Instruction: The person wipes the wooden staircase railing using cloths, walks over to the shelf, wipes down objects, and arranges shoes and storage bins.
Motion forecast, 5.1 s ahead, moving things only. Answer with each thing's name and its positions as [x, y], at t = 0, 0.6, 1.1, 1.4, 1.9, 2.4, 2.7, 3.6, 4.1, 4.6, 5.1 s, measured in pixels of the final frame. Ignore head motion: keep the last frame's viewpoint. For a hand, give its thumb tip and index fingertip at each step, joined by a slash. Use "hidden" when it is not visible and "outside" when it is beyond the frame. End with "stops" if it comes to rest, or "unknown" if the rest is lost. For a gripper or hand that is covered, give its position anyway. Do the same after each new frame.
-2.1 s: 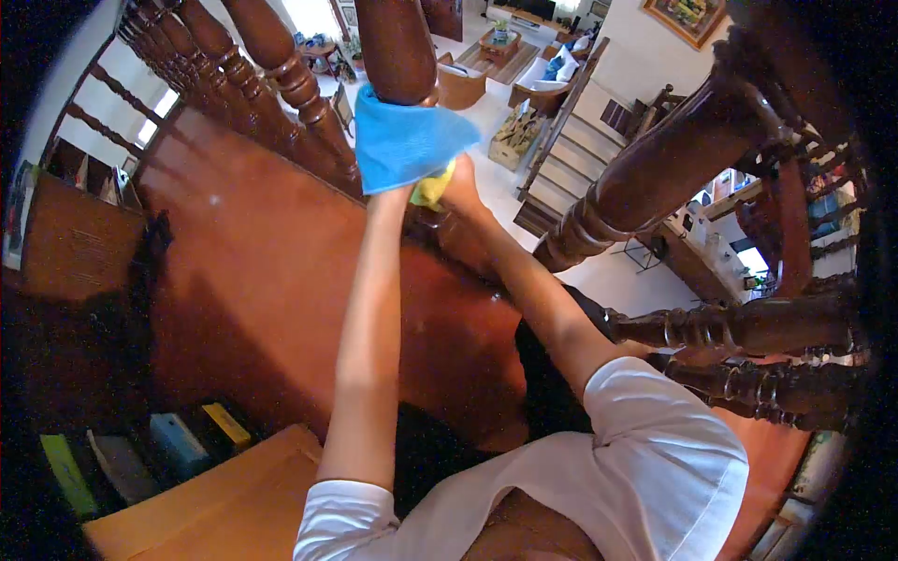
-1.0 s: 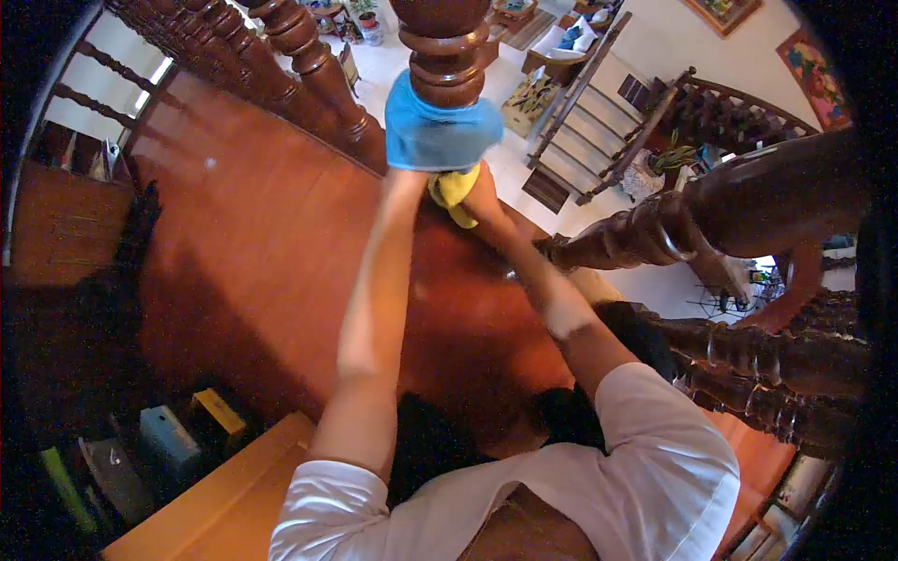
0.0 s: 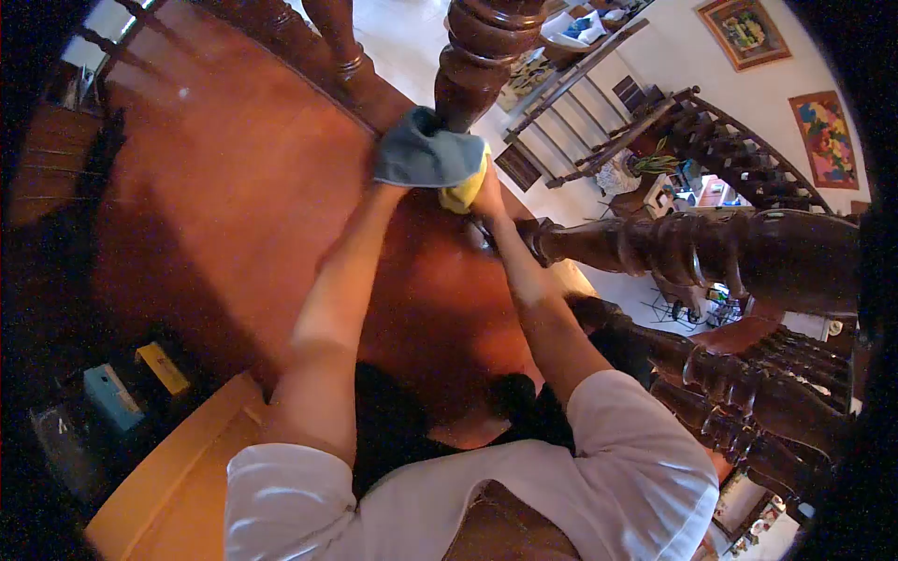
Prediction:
blue microfiber cloth: [427, 153] [410, 157] [423, 147] [418, 147] [375, 110] [398, 152] [417, 167] [395, 113] [414, 116] [597, 117] hidden
yellow-green microfiber cloth: [466, 185] [468, 173] [407, 84] [436, 99] [484, 176] [484, 174] [474, 185] [435, 217] [483, 148] [543, 214] [828, 374]
left hand: [439, 140]/[430, 125] [455, 164]/[445, 143] [462, 129]/[443, 119] [462, 136]/[450, 118] [375, 97]/[376, 108] [420, 178]/[414, 156] [423, 194]/[419, 194] [401, 115]/[401, 111] [426, 113]/[429, 116] [538, 129]/[515, 41] unknown
right hand: [454, 164]/[467, 146] [458, 173]/[471, 152] [473, 77]/[461, 84] [478, 97]/[467, 102] [483, 186]/[507, 164] [483, 178]/[503, 163] [437, 204]/[456, 187] [452, 216]/[459, 190] [489, 133]/[487, 133] [578, 230]/[542, 187] [819, 388]/[818, 338]

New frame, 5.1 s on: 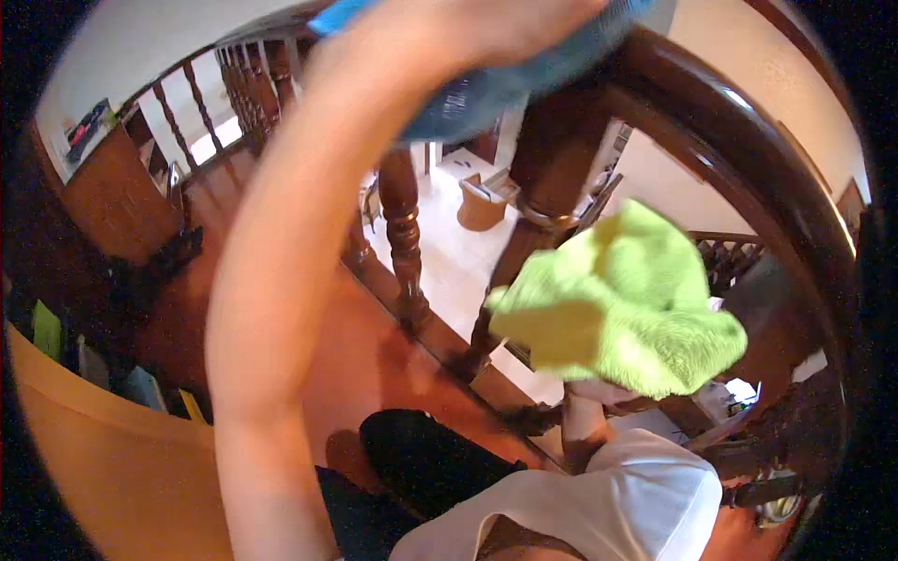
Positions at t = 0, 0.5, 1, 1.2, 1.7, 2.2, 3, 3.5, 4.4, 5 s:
blue microfiber cloth: [484, 87] [500, 87] [776, 312] [666, 142] [557, 13] [762, 205] [764, 327] [483, 112] [518, 101] [461, 304]
yellow-green microfiber cloth: [624, 304] [576, 216] [575, 181] [524, 253] [546, 207] [497, 258] [500, 274] [547, 212] [602, 247] [526, 330]
left hand: outside/[553, 22] outside unknown
right hand: [609, 316]/[574, 286] [581, 125]/[584, 107] [562, 153]/[580, 138] [545, 177]/[592, 133] [539, 166]/[588, 136] [506, 176]/[537, 140] [511, 187]/[545, 152] [537, 173]/[589, 148] [634, 142]/[637, 100] [510, 301]/[523, 269]

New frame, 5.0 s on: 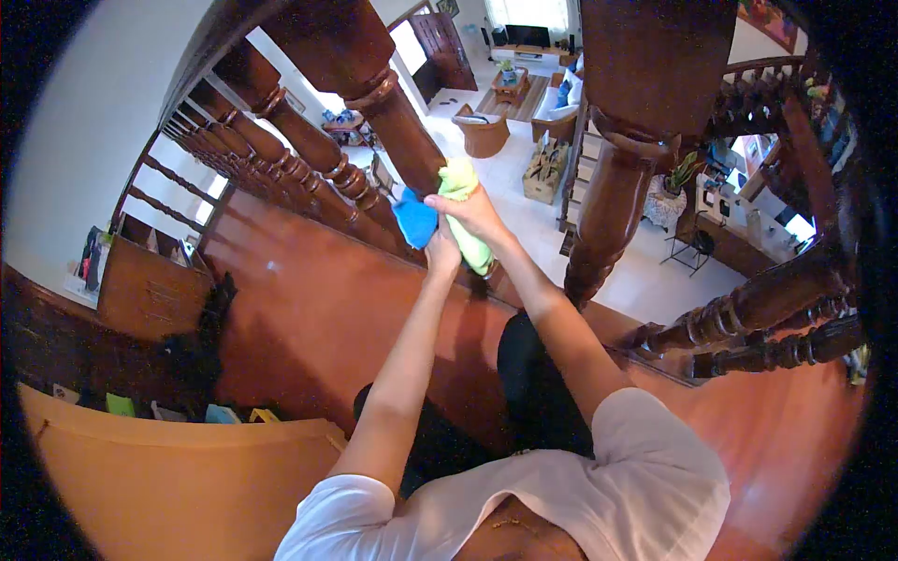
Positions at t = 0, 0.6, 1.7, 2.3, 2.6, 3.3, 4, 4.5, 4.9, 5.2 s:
blue microfiber cloth: [414, 219] [319, 118] [434, 243] [426, 215] [434, 218] [451, 256] [468, 266] [451, 276] [465, 282] [470, 277]
yellow-green microfiber cloth: [463, 213] [428, 147] [461, 262] [453, 223] [476, 231] [478, 240] [460, 233] [484, 282] [496, 290] [492, 291]
left hand: [440, 194]/[435, 195] [330, 91]/[357, 77] [455, 240]/[466, 234] [441, 204]/[446, 193] [470, 216]/[457, 194] [469, 265]/[468, 254] [484, 270]/[483, 263] [471, 268]/[470, 263] [480, 279]/[476, 270] [489, 279]/[484, 269]
right hand: [427, 192]/[435, 160] [461, 62]/[404, 67] [441, 229]/[463, 190] [430, 215]/[448, 155] [447, 213]/[436, 171] [468, 206]/[465, 192] [440, 216]/[444, 184] [468, 276]/[480, 236] [484, 284]/[497, 251] [484, 284]/[484, 255]

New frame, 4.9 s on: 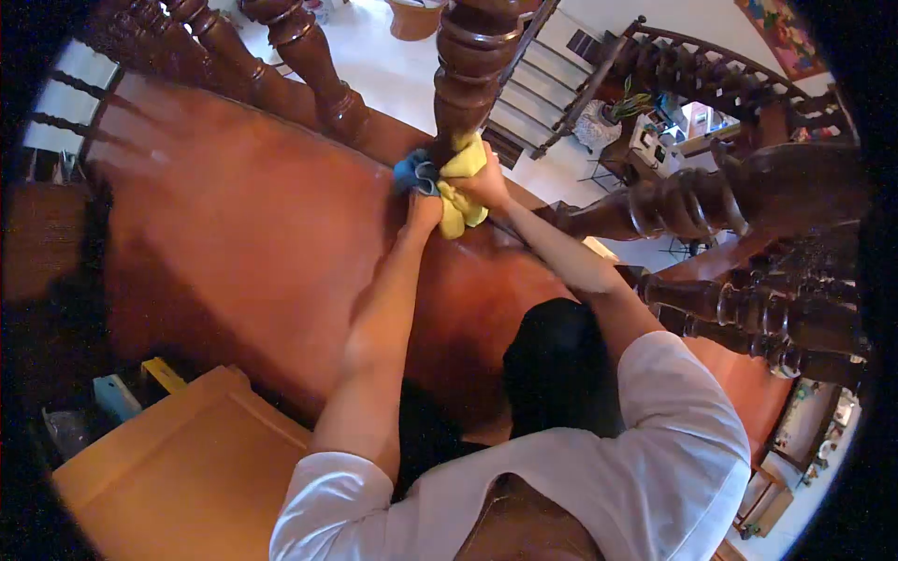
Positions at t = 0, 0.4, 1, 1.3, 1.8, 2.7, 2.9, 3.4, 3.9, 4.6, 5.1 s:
blue microfiber cloth: [415, 173] [421, 166] [421, 165] [438, 159] [297, 26] hidden hidden hidden hidden hidden hidden
yellow-green microfiber cloth: [460, 189] [459, 191] [470, 196] [476, 193] [711, 292] hidden hidden hidden hidden hidden hidden
left hand: [437, 170]/[433, 157] [449, 172]/[443, 157] [440, 182]/[428, 160] [469, 154]/[457, 149] [330, 5]/[324, 12] unknown
right hand: [446, 179]/[468, 136] [452, 180]/[451, 139] [467, 177]/[470, 159] [472, 176]/[492, 166] [778, 338]/[760, 240] unknown

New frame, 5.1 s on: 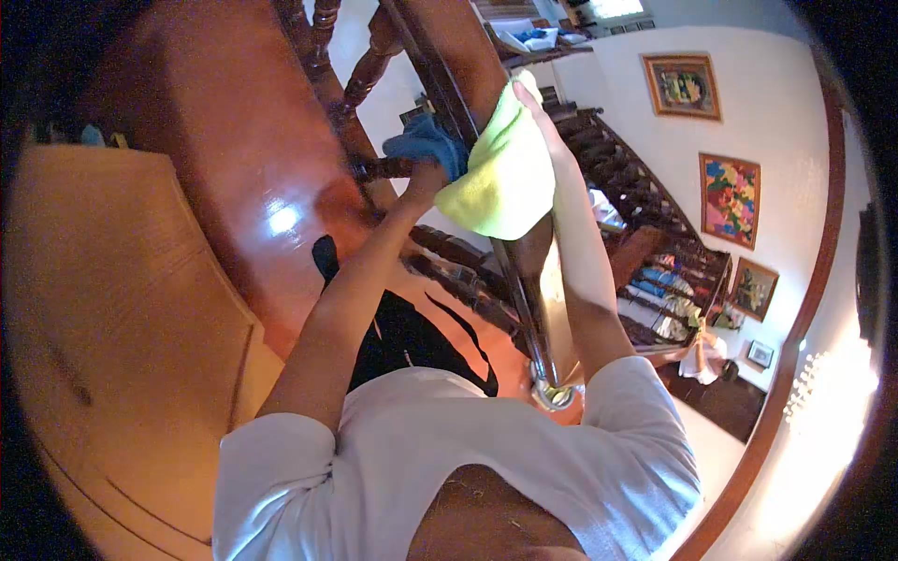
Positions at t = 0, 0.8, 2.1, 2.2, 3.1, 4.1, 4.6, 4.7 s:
blue microfiber cloth: [428, 144] [413, 129] [522, 314] [535, 328] [441, 157] [396, 186] [383, 169] [382, 168]
yellow-green microfiber cloth: [504, 171] [559, 306] [460, 282] [451, 259] [492, 125] [465, 170] [431, 187] [427, 187]
left hand: [457, 147]/[448, 130] [411, 118]/[430, 122] [535, 320]/[553, 320] [525, 314]/[542, 322] [451, 161]/[452, 139] [421, 170]/[414, 168] [406, 162]/[409, 143] [411, 159]/[413, 141]
right hand: [516, 82]/[491, 97] [527, 326]/[561, 301] [515, 271]/[541, 270] [490, 243]/[506, 239] [461, 137]/[468, 116] [453, 171]/[454, 164] [459, 174]/[457, 129] [454, 172]/[456, 126]

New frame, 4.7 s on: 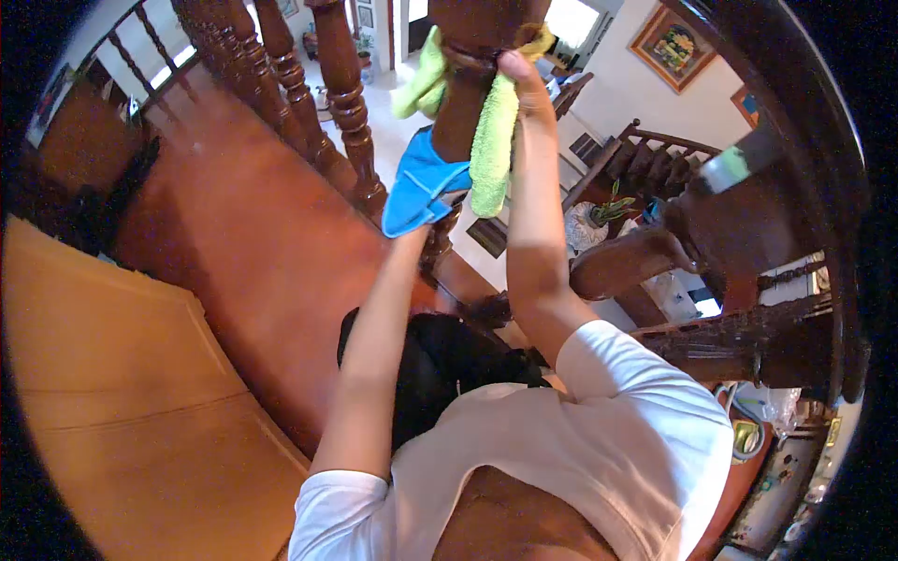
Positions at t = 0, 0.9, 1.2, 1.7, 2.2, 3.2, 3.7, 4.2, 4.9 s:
blue microfiber cloth: [420, 185] [391, 217] [388, 175] [398, 244] [408, 223] [398, 241] [412, 243] [414, 247] [431, 249]
yellow-green microfiber cloth: [491, 137] [433, 223] [444, 204] [449, 233] [459, 193] [443, 249] [476, 257] [418, 218] [484, 295]
left hand: [456, 152]/[446, 125] [411, 197]/[418, 189] [399, 168]/[414, 160] [415, 239]/[413, 238] [439, 213]/[437, 203] [426, 217]/[425, 205] [427, 245]/[425, 236] [434, 243]/[426, 233] [453, 250]/[449, 246]
right hand: [512, 50]/[474, 15] [429, 178]/[440, 162] [450, 164]/[460, 146] [437, 233]/[441, 223] [433, 190]/[447, 175] [438, 250]/[441, 237] [461, 251]/[461, 248] [438, 217]/[431, 224] [470, 281]/[477, 275]

